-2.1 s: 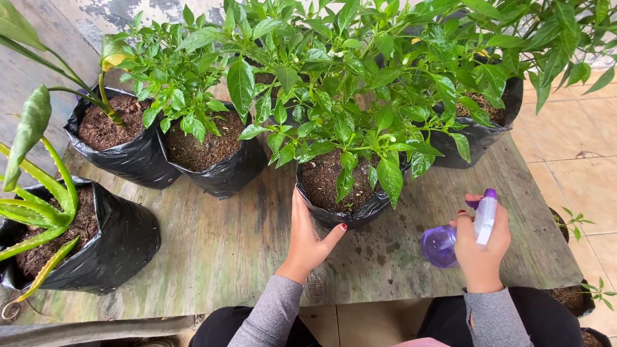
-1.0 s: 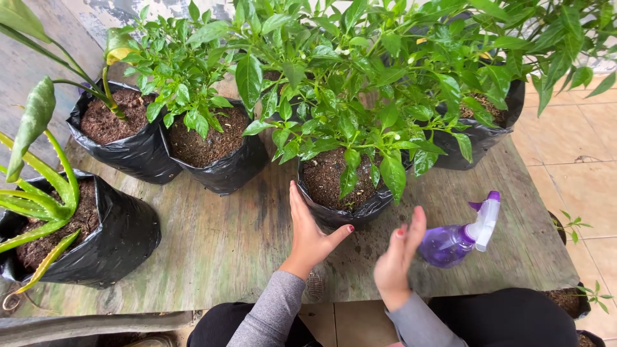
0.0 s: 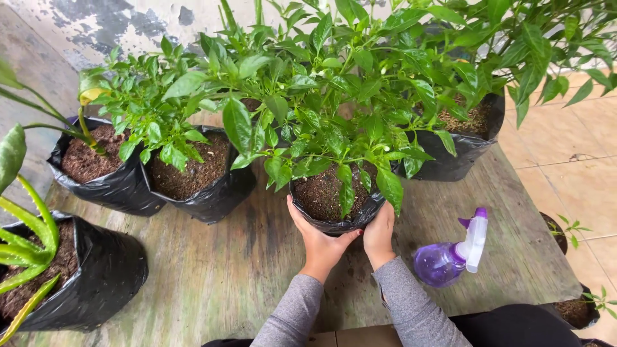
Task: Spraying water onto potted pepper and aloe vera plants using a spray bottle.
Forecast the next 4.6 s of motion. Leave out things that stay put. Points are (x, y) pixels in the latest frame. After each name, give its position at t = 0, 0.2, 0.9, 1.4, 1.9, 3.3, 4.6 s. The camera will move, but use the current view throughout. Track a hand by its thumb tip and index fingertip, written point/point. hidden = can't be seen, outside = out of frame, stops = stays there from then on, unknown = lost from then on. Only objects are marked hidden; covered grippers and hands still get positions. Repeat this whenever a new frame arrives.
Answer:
pepper plant in small black bag: (335, 169) (338, 155) (352, 94) (356, 76) (359, 8) stops
tall flowering pepper plant in black bag: (467, 101) (467, 101) (467, 101) (467, 101) (467, 101) (448, 103) (393, 152)
left hand: (362, 231)/(288, 198) (362, 218)/(290, 188) (371, 155)/(310, 132) (372, 140)/(315, 117) (376, 147)/(361, 149) (386, 128)/(384, 122) (336, 187)/(334, 179)
right hand: (382, 199)/(378, 184) (390, 195)/(395, 177) (362, 232)/(377, 204) (369, 229)/(381, 203) (463, 224)/(487, 182) (479, 130)/(458, 126) (433, 165)/(411, 164)

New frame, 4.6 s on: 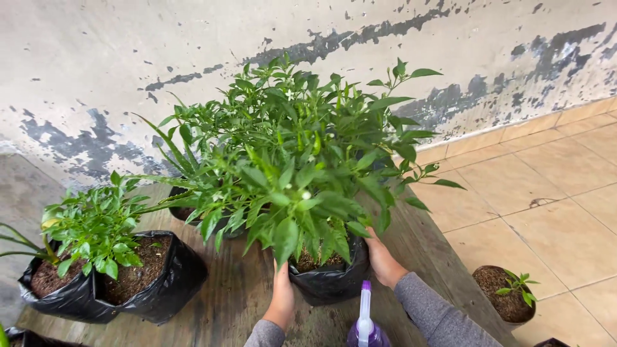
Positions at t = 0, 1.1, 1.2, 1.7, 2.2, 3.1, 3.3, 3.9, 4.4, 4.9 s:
purple spray bottle: (366, 330) (366, 330) (366, 330) (366, 330) (366, 330) (366, 330) (366, 330) (366, 330) (366, 330) (360, 317)
tall flowering pepper plant in black bag: (323, 222) (295, 251) (295, 251) (296, 245) (290, 245) (287, 245) (286, 246) (275, 241) stops
left hand: (283, 258)/(287, 249) (253, 282)/(258, 272) (250, 280)/(258, 267) (244, 268)/(258, 263) (242, 263)/(256, 252) (244, 254)/(252, 245) (248, 250)/(253, 239) (242, 254)/(256, 244) (228, 262)/(244, 249) (230, 270)/(239, 252)
right hand: (366, 229)/(351, 230) (356, 242)/(343, 242) (354, 243)/(343, 247) (353, 243)/(339, 250) (361, 251)/(346, 250) (362, 252)/(346, 250) (362, 257)/(344, 253) (373, 255)/(357, 255) (400, 309)/(382, 272) (365, 307)/(379, 273)

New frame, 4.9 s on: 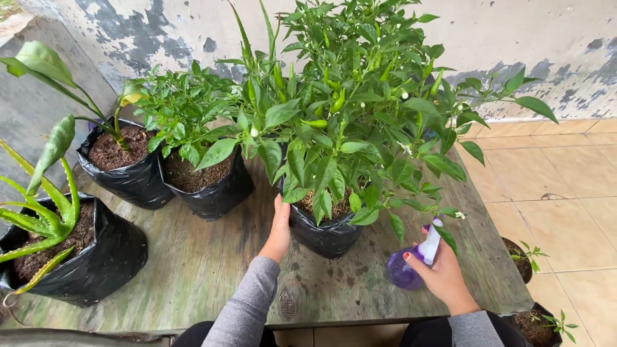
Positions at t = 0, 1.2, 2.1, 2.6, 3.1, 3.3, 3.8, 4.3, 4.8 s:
purple spray bottle: (413, 262) (523, 287) (424, 302) (430, 300) (585, 280) (609, 264) (554, 218) (506, 207) (489, 203)
left hand: (284, 199)/(288, 185) (289, 203)/(289, 188) (291, 206)/(281, 189) (309, 214)/(287, 188) stops
right hand: (407, 256)/(423, 229) (525, 257)/(486, 217) (410, 268)/(392, 255) (413, 268)/(395, 254) (593, 241)/(546, 210) (593, 220)/(548, 192) (495, 170)/(448, 128) (437, 157)/(423, 150) (435, 155)/(412, 120)

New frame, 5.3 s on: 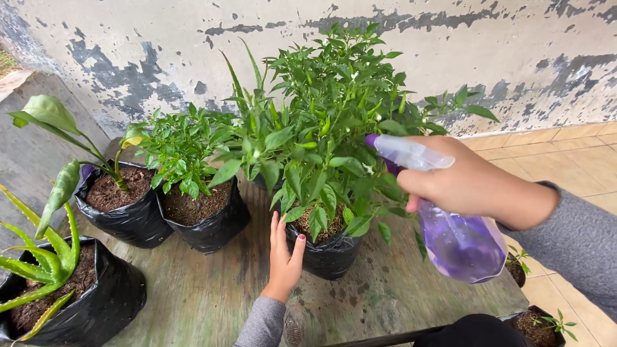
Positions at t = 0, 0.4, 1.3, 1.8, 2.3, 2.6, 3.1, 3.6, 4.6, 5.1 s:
purple spray bottle: (448, 217) (442, 226) (455, 224) (461, 217) (460, 218) (460, 217) (458, 223) (464, 232) (529, 180) (498, 178)
right hand: (401, 181)/(373, 148) (392, 191)/(389, 187) (414, 200)/(393, 183) (426, 198)/(403, 181) (428, 200)/(404, 180) (429, 199)/(404, 180) (427, 206)/(409, 184) (421, 210)/(396, 187) (507, 133)/(472, 124) (462, 134)/(431, 126)

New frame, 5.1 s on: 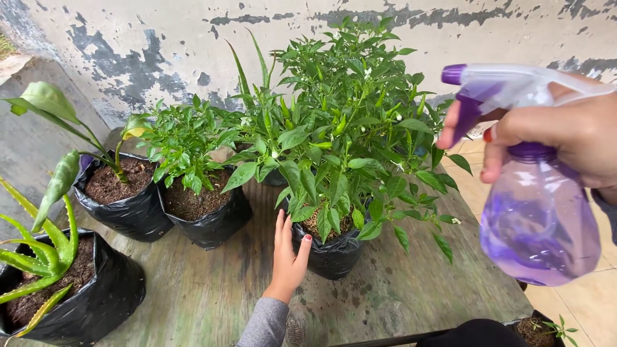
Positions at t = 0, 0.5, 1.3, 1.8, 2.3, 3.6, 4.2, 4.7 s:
purple spray bottle: (535, 188) (529, 236) (557, 231) (570, 244) (588, 248) outside outside outside
left hand: (308, 237)/(291, 213) (308, 236)/(293, 216) (308, 237)/(293, 213) (305, 236)/(293, 215) (267, 174)/(270, 163) (295, 84)/(352, 104) (287, 82)/(353, 105) (290, 79)/(355, 101)
right hand: (497, 138)/(460, 128) (495, 195)/(459, 176) (558, 186)/(521, 165) (565, 204)/(529, 177) (582, 209)/(548, 187) outside/(573, 150) outside/(584, 148) (604, 231)/(558, 207)

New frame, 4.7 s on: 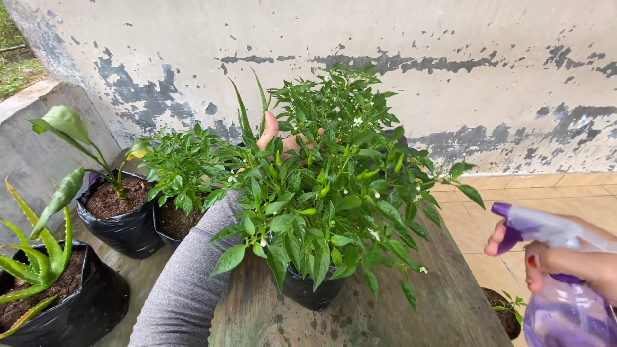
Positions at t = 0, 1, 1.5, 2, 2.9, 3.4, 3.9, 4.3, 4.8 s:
purple spray bottle: (565, 289) (500, 286) (485, 290) (531, 287) (482, 344) outside outside outside outside
left hand: (263, 112)/(323, 132) (252, 117)/(311, 129) (248, 123)/(304, 135) (247, 135)/(297, 133) (236, 154)/(269, 152) (244, 184)/(276, 175) (260, 204)/(275, 190) (269, 212)/(282, 199) (280, 222)/(283, 208)
right hand: (541, 260)/(505, 237) (480, 258)/(449, 229) (464, 261)/(430, 230) (517, 247)/(491, 221) (480, 317)/(462, 280) (436, 334)/(423, 295) (381, 328)/(378, 279) (365, 326)/(359, 290) (366, 329)/(357, 291)

